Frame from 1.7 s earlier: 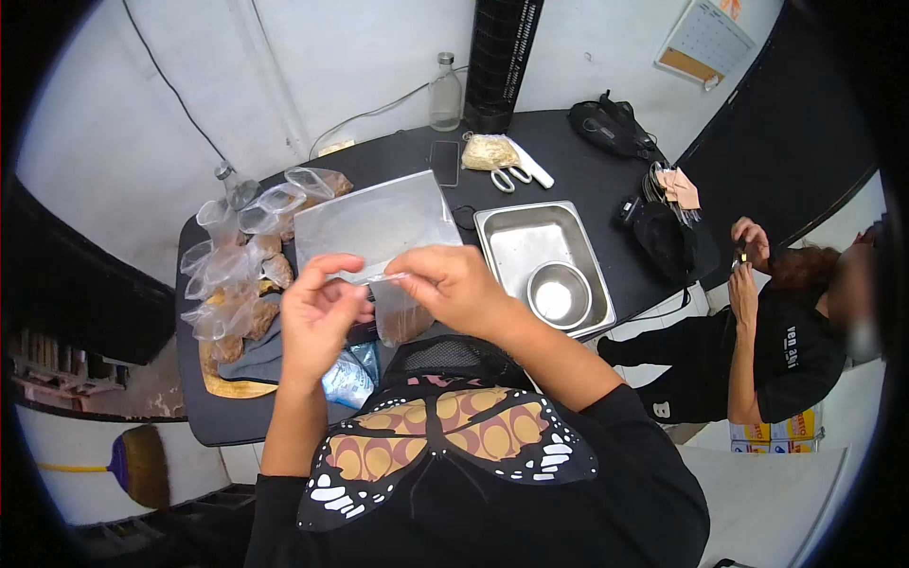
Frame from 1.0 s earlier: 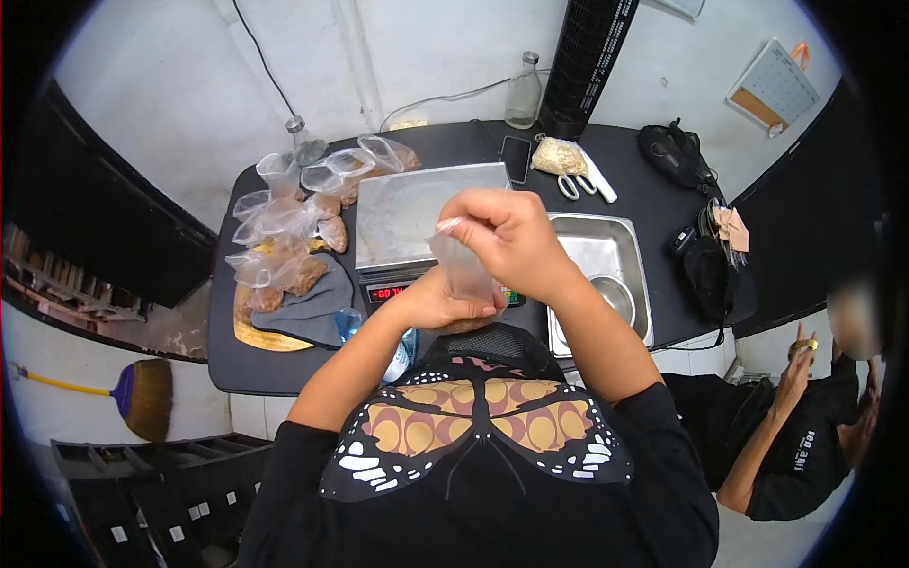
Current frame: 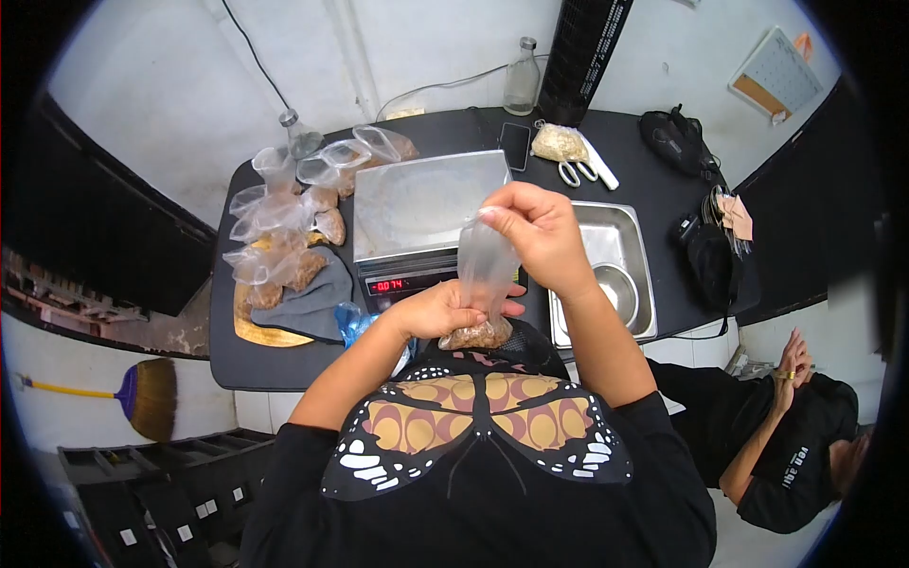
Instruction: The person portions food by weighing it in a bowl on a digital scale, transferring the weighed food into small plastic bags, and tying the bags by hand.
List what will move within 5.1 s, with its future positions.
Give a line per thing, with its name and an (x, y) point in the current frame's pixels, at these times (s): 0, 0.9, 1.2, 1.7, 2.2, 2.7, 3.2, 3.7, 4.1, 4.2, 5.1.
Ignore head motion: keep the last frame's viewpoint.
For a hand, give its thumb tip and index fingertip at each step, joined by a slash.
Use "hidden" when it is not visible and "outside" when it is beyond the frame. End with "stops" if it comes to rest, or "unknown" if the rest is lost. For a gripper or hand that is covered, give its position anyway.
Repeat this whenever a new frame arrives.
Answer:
clear plastic bag of brown food: (481, 291) (494, 295) (474, 325) (459, 287) (479, 312) (462, 248) (439, 249) (463, 291) (458, 287) (460, 279) (486, 310)
left hand: (494, 318)/(518, 294) (478, 309)/(463, 331) (490, 305)/(498, 294) (446, 290)/(443, 286) (457, 289)/(462, 296) (452, 257)/(455, 257) (457, 265)/(444, 261) (470, 280)/(451, 270) (460, 278)/(436, 270) (449, 276)/(437, 249) (364, 340)/(349, 347)
right hand: (483, 214)/(484, 218) (553, 250)/(550, 230) (497, 319)/(452, 264) (457, 292)/(460, 296) (468, 279)/(464, 288) (457, 275)/(461, 269) (462, 278)/(465, 266) (463, 294)/(452, 255) (458, 304)/(454, 278) (460, 297)/(462, 283) (494, 298)/(492, 300)

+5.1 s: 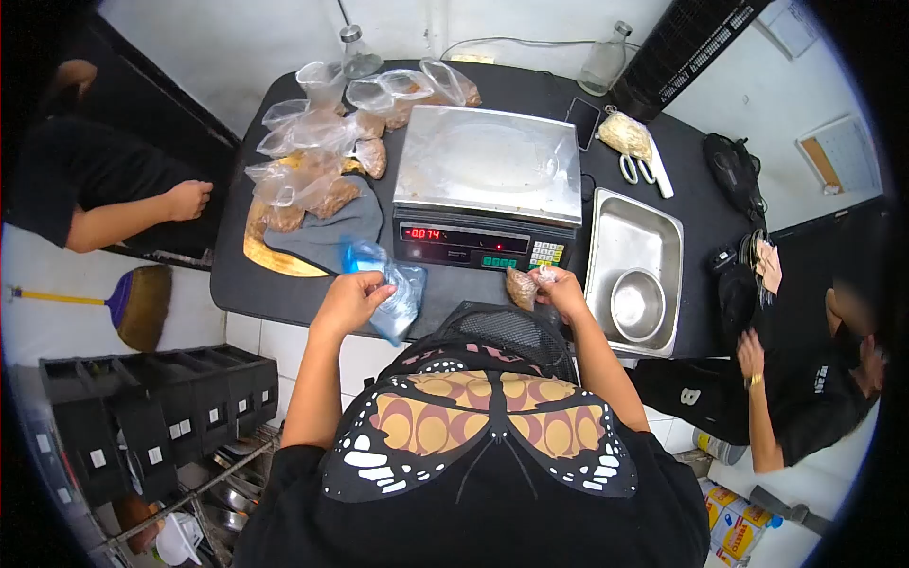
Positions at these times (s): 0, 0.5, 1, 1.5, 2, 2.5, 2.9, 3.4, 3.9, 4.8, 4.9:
clear plastic bag of brown food: (525, 287) (521, 284) (531, 308) (540, 308) (548, 307) stops
blue pack of plastic bags: (388, 288) (393, 286) (382, 297) (393, 278) (458, 289) (481, 281) (508, 288) (518, 281) (500, 256) (524, 289) (527, 277)
left hand: (391, 291)/(372, 294) (387, 299)/(373, 293) (366, 304)/(350, 299) (377, 314)/(368, 304) (427, 315)/(420, 300) (445, 321)/(438, 253) (483, 319)/(482, 259) (483, 296)/(483, 259) (461, 230)/(449, 206) (513, 280)/(503, 262) (509, 255)/(503, 228)
right hand: (532, 275)/(529, 275) (510, 304)/(539, 283) (531, 306)/(534, 301) (516, 318)/(544, 274) (499, 317)/(503, 306) (528, 306)/(539, 294) (564, 289)/(566, 260) (529, 304)/(537, 270) (553, 262)/(550, 233) (561, 298)/(553, 261) (558, 268)/(559, 242)

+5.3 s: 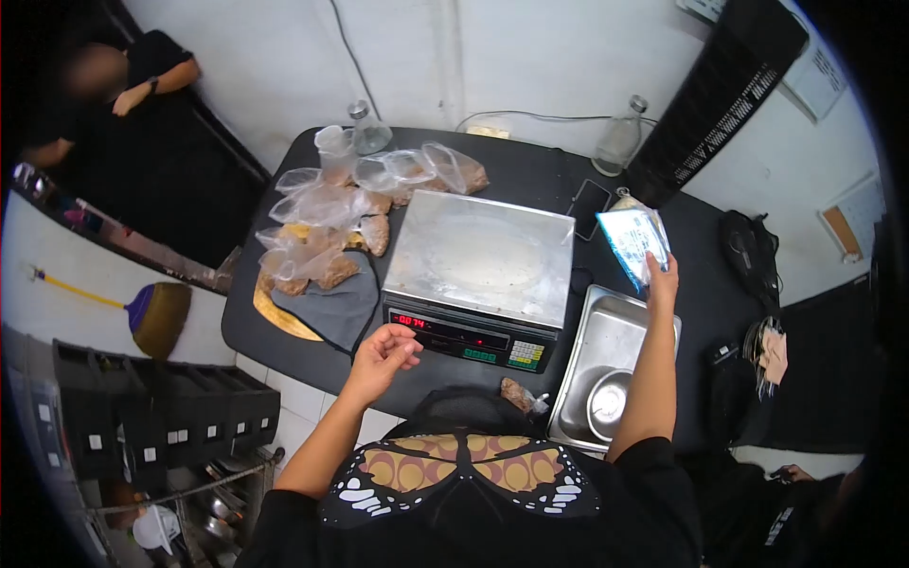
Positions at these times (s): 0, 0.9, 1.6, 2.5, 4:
blue pack of plastic bags: (635, 244) (612, 262) stops
clear plastic bag of brown food: (457, 169) (448, 163) (418, 182) (343, 313) (297, 377)
left hand: (410, 345)/(411, 336) (345, 348)/(348, 342) (347, 291)/(350, 280) (361, 379)/(392, 333) (268, 404)/(358, 349)
right hand: (646, 253)/(662, 250) (446, 177)/(454, 171) (421, 140)/(422, 132) (277, 292)/(281, 285) (261, 353)/(257, 345)

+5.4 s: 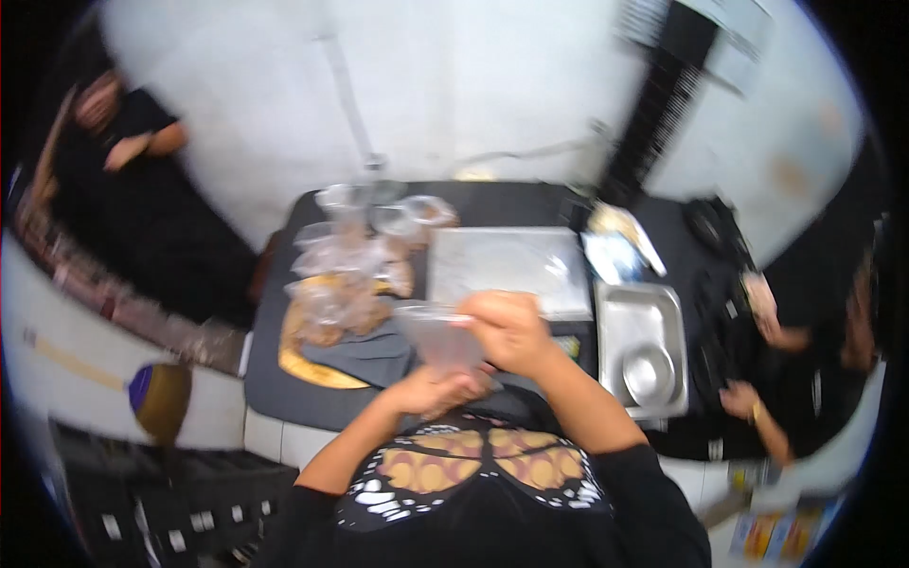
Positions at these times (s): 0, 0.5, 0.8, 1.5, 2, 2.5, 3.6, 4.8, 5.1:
clear plastic bag of brown food: (446, 345) (408, 374) (374, 403) (415, 388) (400, 366) (475, 399) (454, 362) (423, 335) (420, 332)
left hand: (472, 376)/(482, 385) (464, 382)/(468, 397) (454, 350)/(459, 366) (448, 377)/(452, 366) (430, 341)/(431, 335) (476, 384)/(481, 384) (464, 343)/(467, 341) (430, 334)/(420, 335) (427, 333)/(415, 332)
right hand: (459, 324)/(459, 321) (479, 302)/(481, 298) (448, 401)/(409, 386) (455, 368)/(457, 363) (448, 336)/(450, 353) (476, 375)/(471, 374) (470, 341)/(473, 359) (445, 360)/(448, 361) (441, 370)/(442, 368)

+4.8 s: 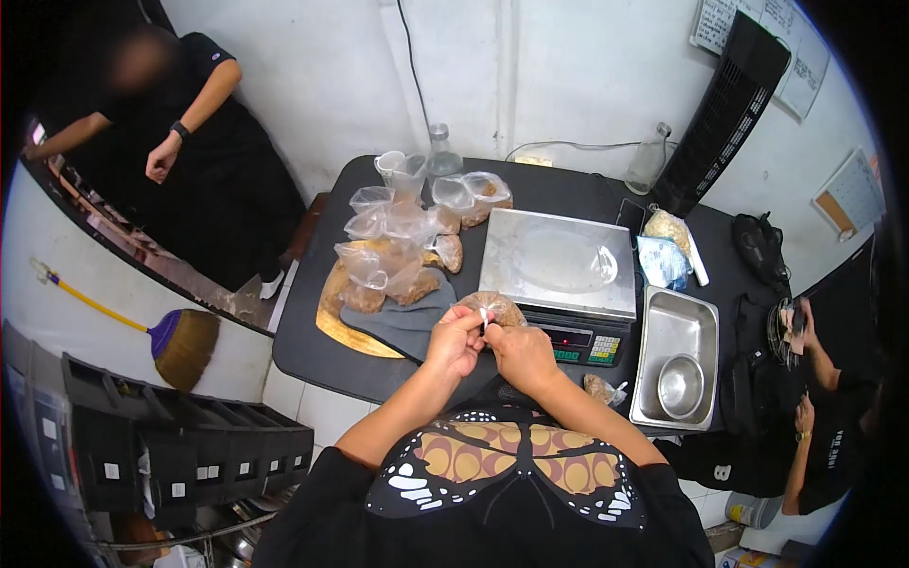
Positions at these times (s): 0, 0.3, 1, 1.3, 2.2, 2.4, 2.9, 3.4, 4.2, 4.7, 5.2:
clear plastic bag of brown food: (490, 310) (489, 306) (475, 316) (471, 320) (468, 354) (467, 367) stops
clear plastic bag of brown food: (412, 281) (412, 281) (412, 281) (412, 281) (412, 281) (412, 281) (406, 279) (476, 329) (501, 307) (518, 302) (511, 336)
left hand: (482, 311)/(472, 311) (480, 310)/(467, 307) (488, 331)/(474, 323) (489, 336)/(478, 332) (466, 349)/(458, 347) (435, 327)/(427, 306) (398, 273)/(390, 269) (453, 320)/(438, 312) (501, 363)/(500, 289) (478, 331)/(467, 312) (535, 376)/(558, 347)
right hand: (494, 340)/(497, 341) (489, 349)/(490, 348) (494, 343)/(501, 334) (498, 348)/(501, 334) (482, 373)/(495, 339) (486, 372)/(495, 348) (496, 357)/(497, 335) (503, 324)/(496, 308) (515, 271)/(511, 259) (562, 266)/(557, 265) (490, 326)/(492, 317)

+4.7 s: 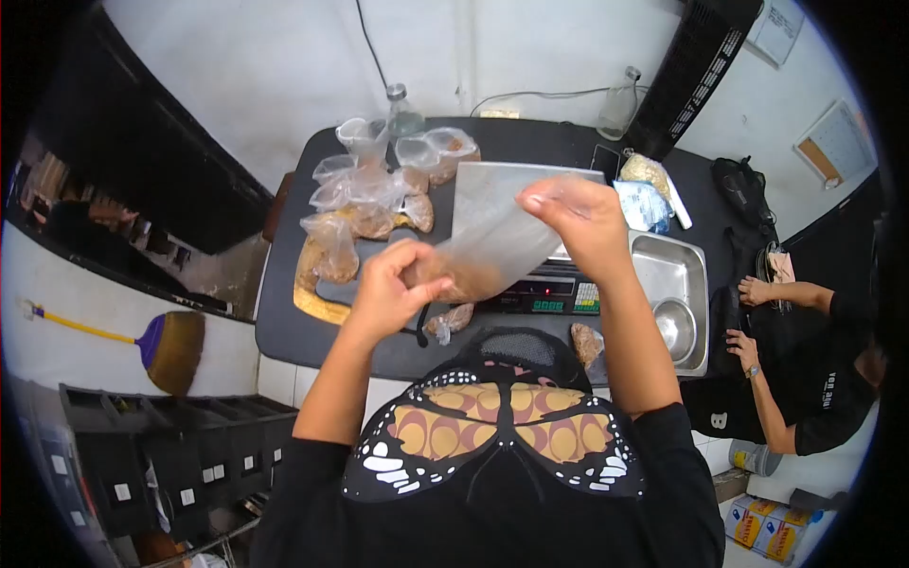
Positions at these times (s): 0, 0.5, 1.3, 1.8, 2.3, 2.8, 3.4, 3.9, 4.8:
clear plastic bag of brown food: (490, 253) (489, 291) (493, 292) (498, 294) (511, 275) (517, 265) (494, 295) (470, 275) (480, 269)
left hand: (448, 285)/(434, 267) (511, 326)/(535, 293) (515, 322)/(523, 325) (524, 341)/(529, 338) (519, 313)/(522, 323) (502, 303)/(515, 291) (485, 292)/(495, 301) (463, 272)/(465, 262) (475, 264)/(480, 263)
right hand: (527, 204)/(522, 204) (454, 275)/(455, 265) (466, 230)/(479, 228) (466, 229)/(482, 229) (513, 191)/(522, 201) (548, 192)/(550, 203) (487, 301)/(483, 275) (472, 274)/(474, 284) (490, 259)/(497, 258)

